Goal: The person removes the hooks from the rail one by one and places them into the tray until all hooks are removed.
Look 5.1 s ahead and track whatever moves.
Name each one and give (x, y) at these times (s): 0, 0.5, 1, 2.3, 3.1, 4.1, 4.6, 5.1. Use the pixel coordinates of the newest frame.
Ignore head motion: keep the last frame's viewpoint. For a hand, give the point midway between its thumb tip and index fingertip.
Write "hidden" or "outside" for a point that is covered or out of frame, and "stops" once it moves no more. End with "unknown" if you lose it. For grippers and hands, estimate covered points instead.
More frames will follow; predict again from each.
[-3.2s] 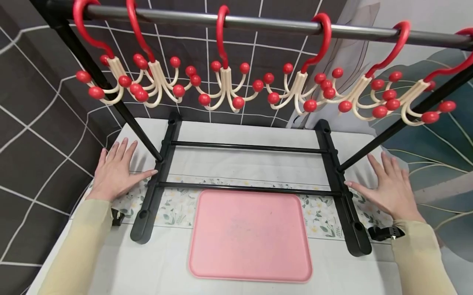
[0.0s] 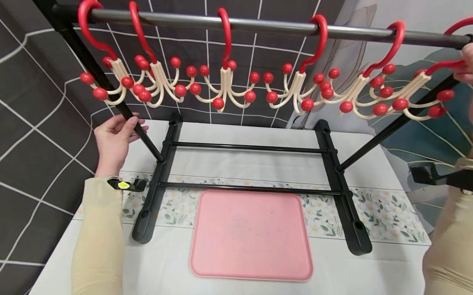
red and cream multi-prong hook: hidden hidden (405, 102) (300, 167) (242, 197) (216, 212) stops

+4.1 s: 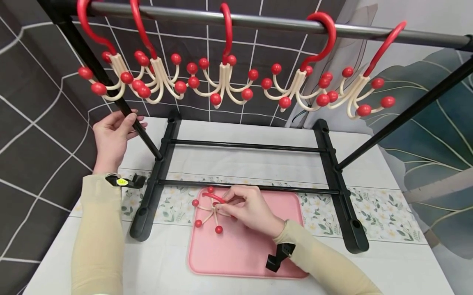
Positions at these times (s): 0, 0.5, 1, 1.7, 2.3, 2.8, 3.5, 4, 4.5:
red and cream multi-prong hook: (358, 86) (358, 86) (358, 86) (358, 86) (358, 86) (358, 86) (363, 85) (368, 85) (389, 80)
right hand: (223, 209) (223, 206) (227, 196) (304, 139) (394, 85) (396, 48) (404, 45) (418, 40) (448, 40)

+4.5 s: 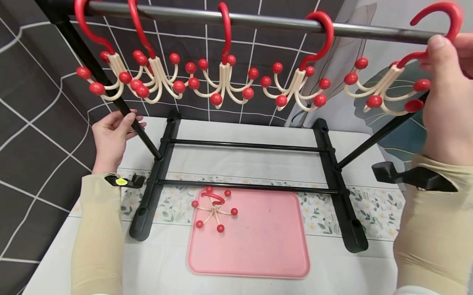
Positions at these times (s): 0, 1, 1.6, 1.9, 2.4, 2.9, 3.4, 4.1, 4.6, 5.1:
red and cream multi-prong hook: (388, 79) (338, 129) (288, 166) (270, 181) (254, 202) (246, 210) stops
right hand: (447, 38) (371, 106) (302, 154) (283, 172) (267, 195) (257, 206) (257, 209) (262, 202) (306, 145) (345, 65)

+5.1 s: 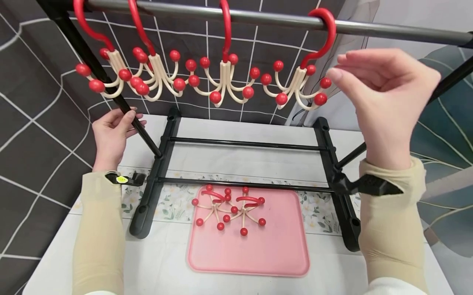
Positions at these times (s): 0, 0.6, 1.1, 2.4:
right hand: (348, 62) (331, 41) (331, 41) unknown

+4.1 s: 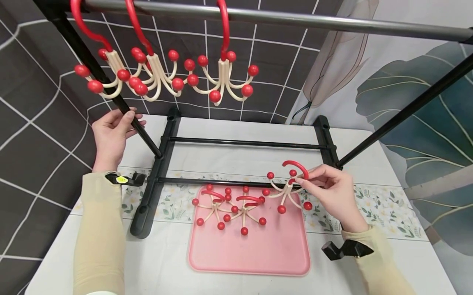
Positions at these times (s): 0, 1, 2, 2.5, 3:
red and cream multi-prong hook: (287, 188) (281, 208) stops
right hand: (306, 181) (297, 203) (303, 185) (307, 129) unknown

